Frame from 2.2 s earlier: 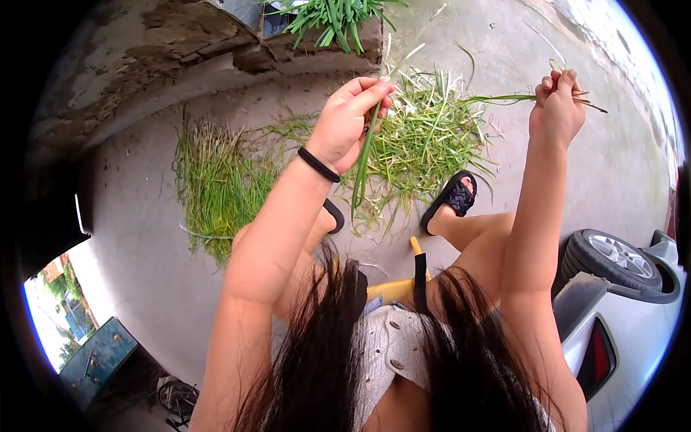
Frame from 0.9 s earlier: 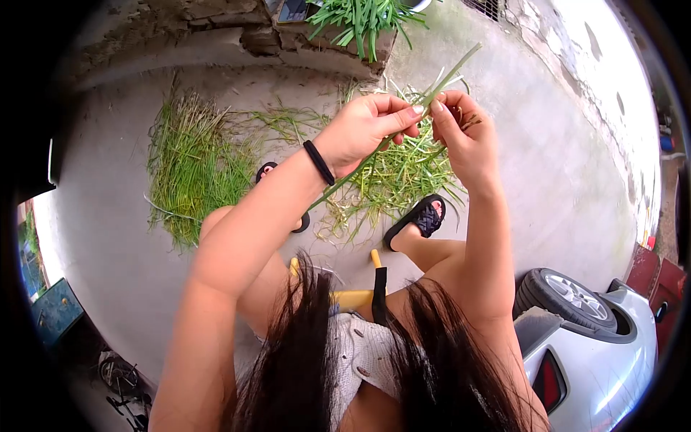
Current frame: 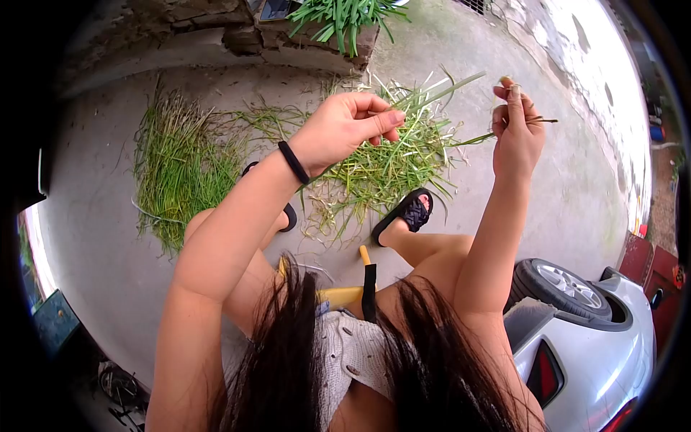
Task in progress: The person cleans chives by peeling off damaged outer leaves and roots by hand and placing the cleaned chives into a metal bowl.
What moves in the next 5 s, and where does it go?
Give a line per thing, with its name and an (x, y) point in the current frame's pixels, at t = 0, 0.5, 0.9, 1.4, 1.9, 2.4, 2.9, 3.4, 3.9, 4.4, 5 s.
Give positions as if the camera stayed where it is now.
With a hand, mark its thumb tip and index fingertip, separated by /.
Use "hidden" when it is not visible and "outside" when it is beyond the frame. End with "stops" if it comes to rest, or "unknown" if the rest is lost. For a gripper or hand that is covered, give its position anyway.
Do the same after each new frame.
small bunch of green chives: (383, 121) (384, 130) (369, 136) (370, 144) (371, 138) (366, 128) (375, 132) (378, 137) (374, 136) (362, 135) (361, 133)
withered chive leaf with brown end: (499, 132) (470, 123) (463, 126) (464, 128) (461, 129) (456, 129) (470, 128) (446, 130) (441, 128) (438, 118) (467, 122)
left hand: (399, 115)/(401, 125) (404, 115)/(402, 133) (395, 113)/(395, 134) (398, 119)/(394, 142) (401, 117)/(406, 130) (395, 105)/(398, 120) (394, 108)/(405, 114) (400, 117)/(410, 121) (397, 107)/(409, 116) (387, 93)/(402, 107) (390, 94)/(399, 119)
right hand: (513, 89)/(502, 83) (460, 87)/(453, 93) (458, 85)/(449, 95) (454, 88)/(448, 93) (451, 87)/(445, 97) (442, 88)/(434, 102) (458, 98)/(458, 97) (419, 101)/(417, 103) (421, 96)/(414, 99) (418, 101)/(417, 109) (470, 81)/(459, 88)

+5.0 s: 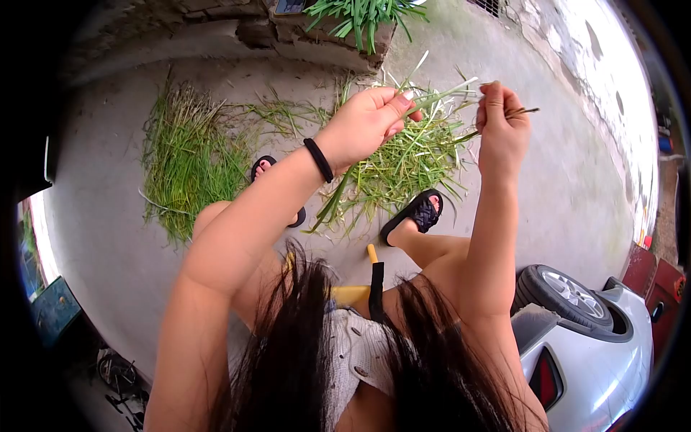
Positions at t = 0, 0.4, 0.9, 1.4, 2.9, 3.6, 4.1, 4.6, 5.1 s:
small bunch of green chives: (380, 132) (386, 128) (396, 138) (429, 144) (385, 145) (385, 144) (380, 145) (371, 141) (356, 142)
withered chive leaf with brown end: (486, 126) (461, 124) (467, 147) (496, 168) (479, 152) (463, 140) (464, 144) (443, 150) (475, 140)
left hand: (412, 93)/(419, 119) (412, 94)/(419, 113) (423, 125)/(430, 136) (367, 110)/(357, 81) (433, 139)/(435, 138) (431, 148)/(437, 130) (428, 143)/(432, 131) (412, 103)/(420, 110) (399, 91)/(407, 88)
right hand: (491, 84)/(480, 91) (440, 97)/(434, 101) (460, 97)/(441, 92) (524, 100)/(495, 124) (474, 114)/(456, 118) (463, 119)/(456, 124) (441, 133)/(443, 132) (414, 149)/(419, 152) (456, 142)/(460, 125)

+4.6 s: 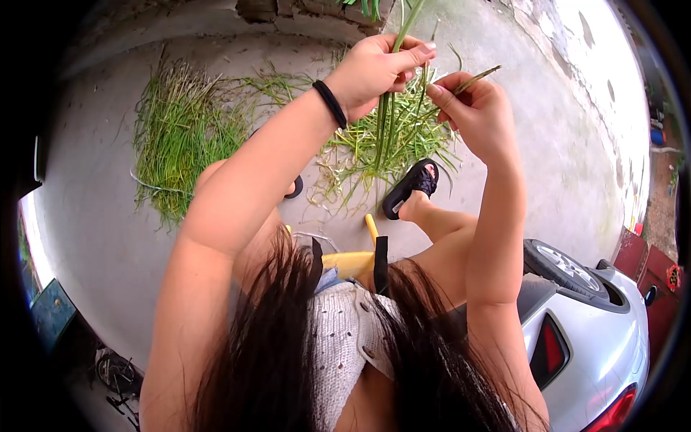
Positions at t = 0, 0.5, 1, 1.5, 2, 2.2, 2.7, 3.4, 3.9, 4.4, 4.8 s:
small bunch of green chives: (391, 81) (376, 82) (349, 73) (376, 70) (371, 70) (367, 55) (374, 63) (351, 55) (338, 43) (348, 43) (333, 35)
withered chive leaf with brown end: (456, 92) (482, 89) hidden hidden hidden hidden hidden hidden hidden hidden hidden
left hand: (430, 47)/(435, 57) (417, 38)/(423, 38) (348, 1)/outside (405, 59)/(430, 67) (398, 32)/(426, 40) (373, 6)/outside outside outside outside outside outside
right hand: (431, 90)/(433, 95) (466, 88)/(467, 76) (443, 79)/(458, 95) (449, 37)/(435, 50) (457, 41)/(468, 29) (443, 52)/(438, 41) (402, 70)/(378, 81) (412, 92)/(402, 94) (435, 100)/(426, 93) (397, 92)/(382, 89) (414, 95)/(387, 92)

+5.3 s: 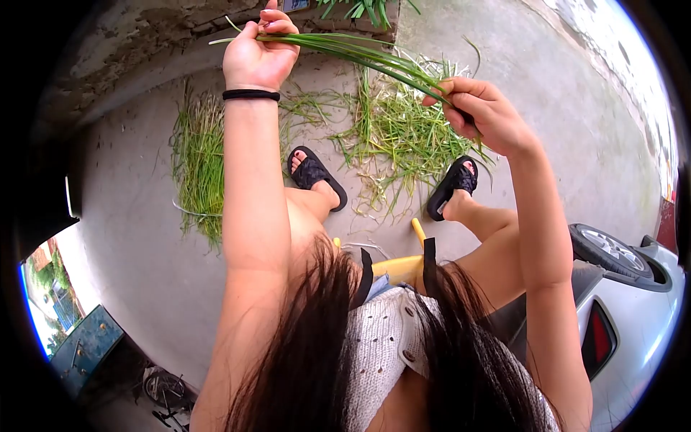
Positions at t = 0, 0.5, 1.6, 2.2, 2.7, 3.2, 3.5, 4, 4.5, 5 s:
small bunch of green chives: (351, 51) (348, 50) (364, 68) (334, 66) hidden hidden hidden hidden hidden hidden
left hand: (253, 18)/(272, 2) (254, 19)/(272, 3) (291, 14)/(318, 6) (318, 17)/(337, 20) unknown
right hand: (449, 97)/(423, 95) (450, 114)/(434, 110) (436, 93)/(418, 88) (477, 101)/(480, 78) unknown

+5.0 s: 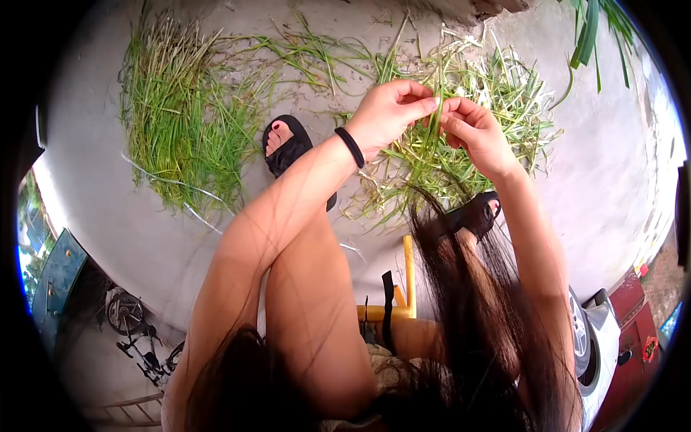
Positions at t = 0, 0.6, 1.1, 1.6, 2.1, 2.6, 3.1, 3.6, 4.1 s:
single chive stalk: (438, 108) (435, 108) (431, 118) (446, 127) (471, 139) (467, 147) stops
left hand: (434, 98)/(436, 95) (430, 98)/(431, 99) (423, 106)/(421, 106) (431, 90)/(427, 98) (459, 129)/(466, 128) (462, 146)/(468, 144) (467, 155)/(467, 156) stops
right hand: (447, 115)/(442, 113) (445, 112)/(445, 106) (449, 119)/(450, 111) (454, 150)/(464, 153) (476, 159)/(469, 157) (482, 155)/(475, 150) (473, 150)/(468, 144) stops

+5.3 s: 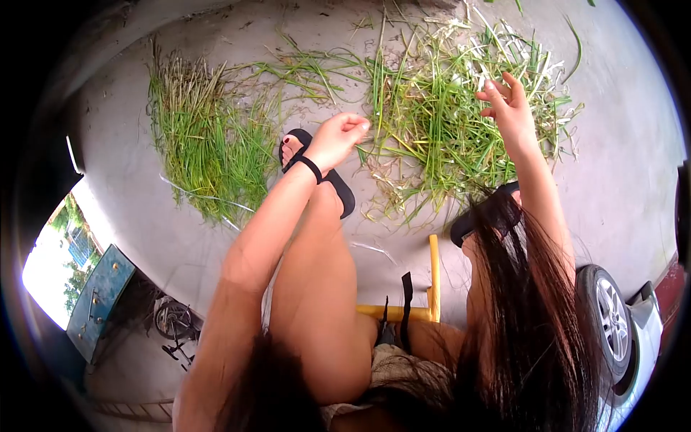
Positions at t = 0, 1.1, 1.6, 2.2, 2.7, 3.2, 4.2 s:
single chive stalk: (374, 103) (419, 115) (428, 112) (422, 124) (432, 125) (427, 133) (384, 111)
left hand: (368, 128)/(368, 126) (413, 126)/(409, 117) (421, 114)/(424, 114) (411, 119)/(424, 122) (424, 129)/(432, 130) (424, 136)/(426, 137) (390, 120)/(379, 106)
right hand: (487, 83)/(500, 75) (426, 111)/(423, 112) (440, 120)/(442, 120) (463, 95)/(461, 91) (433, 120)/(432, 123) (464, 102)/(459, 117) (436, 88)/(445, 87)

